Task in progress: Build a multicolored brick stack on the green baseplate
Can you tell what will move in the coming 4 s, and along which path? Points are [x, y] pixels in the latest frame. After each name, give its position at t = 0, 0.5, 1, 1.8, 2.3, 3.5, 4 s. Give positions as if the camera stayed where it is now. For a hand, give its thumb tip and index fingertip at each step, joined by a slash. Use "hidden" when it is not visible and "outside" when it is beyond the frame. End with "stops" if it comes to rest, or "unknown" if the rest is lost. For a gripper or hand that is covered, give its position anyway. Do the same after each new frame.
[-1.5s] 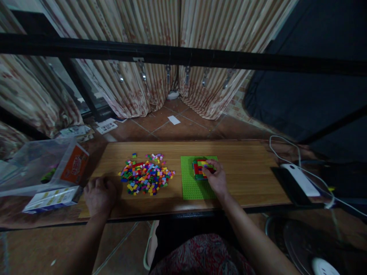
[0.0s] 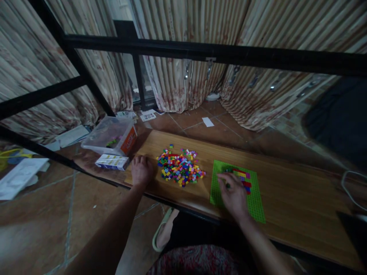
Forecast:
right hand: [221, 180]/[217, 176] [204, 179]/[201, 178] [204, 180]/[199, 180] [206, 180]/[203, 178] [202, 179]/[200, 178] [194, 154]/[192, 156] [185, 158]/[185, 159]

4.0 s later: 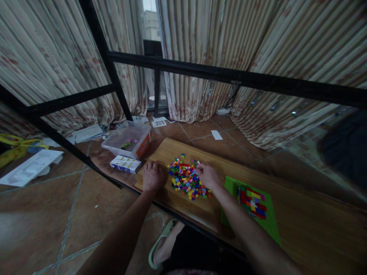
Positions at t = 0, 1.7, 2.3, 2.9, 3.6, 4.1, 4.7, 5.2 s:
light blue long brick: hidden [199, 226] [210, 222] [210, 219] [213, 199] [211, 196] [211, 193] [210, 191]
small orange brick: hidden [203, 217] [217, 223] [216, 220] hidden hidden hidden hidden
left hand: [159, 168]/[160, 164] [199, 226]/[202, 225] [210, 228]/[209, 235] [211, 223]/[207, 234] [216, 204]/[214, 206] [214, 198]/[214, 205] [217, 196]/[218, 205] [216, 195]/[217, 206]
right hand: [197, 169]/[196, 170] [205, 234]/[201, 228] [217, 238]/[212, 243] [219, 235]/[215, 242] [221, 199]/[214, 209] [220, 197]/[212, 206] [221, 193]/[215, 203] [222, 194]/[215, 203]

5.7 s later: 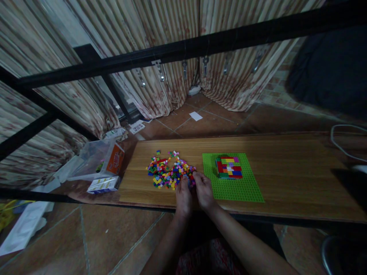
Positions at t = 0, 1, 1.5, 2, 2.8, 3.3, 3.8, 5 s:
left hand: [184, 176]/[193, 178] [186, 172]/[193, 179] [190, 174]/[193, 175] [188, 174]/[190, 178] [186, 174]/[187, 180] [187, 174]/[187, 179] [185, 175]/[184, 182] [179, 175]/[185, 173]
right hand: [194, 172]/[193, 181] [194, 170]/[191, 178] [191, 168]/[188, 174] [191, 167]/[187, 172] [191, 171]/[188, 170] [191, 175]/[187, 174] [187, 177]/[187, 182] [186, 180]/[184, 179]

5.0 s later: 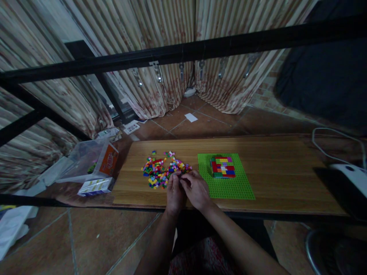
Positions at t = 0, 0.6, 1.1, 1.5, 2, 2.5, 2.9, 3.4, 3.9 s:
light blue long brick: hidden [180, 175] [183, 180] [183, 183] [196, 189] [203, 183] [183, 184] stops
left hand: [175, 175]/[181, 173] [181, 177]/[183, 181] [180, 178]/[182, 183] [184, 181]/[184, 182] [195, 187]/[198, 188] [199, 188]/[198, 188] [186, 189]/[184, 186] [183, 189]/[183, 184] [183, 188]/[182, 183]
right hand: [182, 180]/[180, 179] [183, 180]/[183, 181] [189, 174]/[186, 177] [188, 183]/[184, 176] [196, 198]/[192, 182] [203, 191]/[199, 176] [192, 188]/[188, 178] [184, 166]/[182, 166] [182, 163]/[183, 164]

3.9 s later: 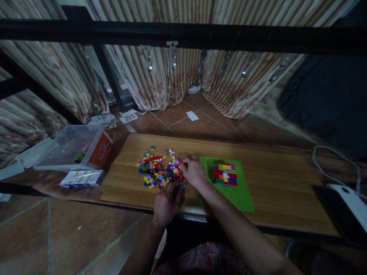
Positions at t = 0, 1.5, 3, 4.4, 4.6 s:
right hand: [183, 164]/[183, 165] [179, 174]/[177, 175] [217, 163]/[216, 164] [193, 174]/[190, 173] [191, 173]/[189, 173]

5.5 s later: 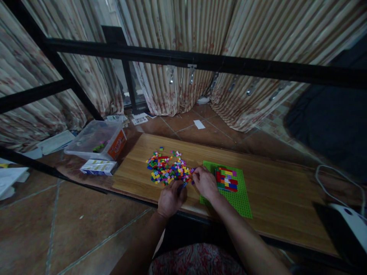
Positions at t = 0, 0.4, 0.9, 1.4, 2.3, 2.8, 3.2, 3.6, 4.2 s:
small pink brick: hidden [198, 176] [198, 176] [198, 176] [198, 176] [199, 175] [199, 175] [223, 169] [218, 169]
right hand: [195, 174]/[195, 175] [216, 167]/[213, 170] [220, 166]/[218, 168] [218, 167]/[217, 170] [220, 167]/[219, 166] [191, 181]/[189, 181] [202, 177]/[199, 177] [225, 171]/[222, 172] [220, 171]/[220, 172]

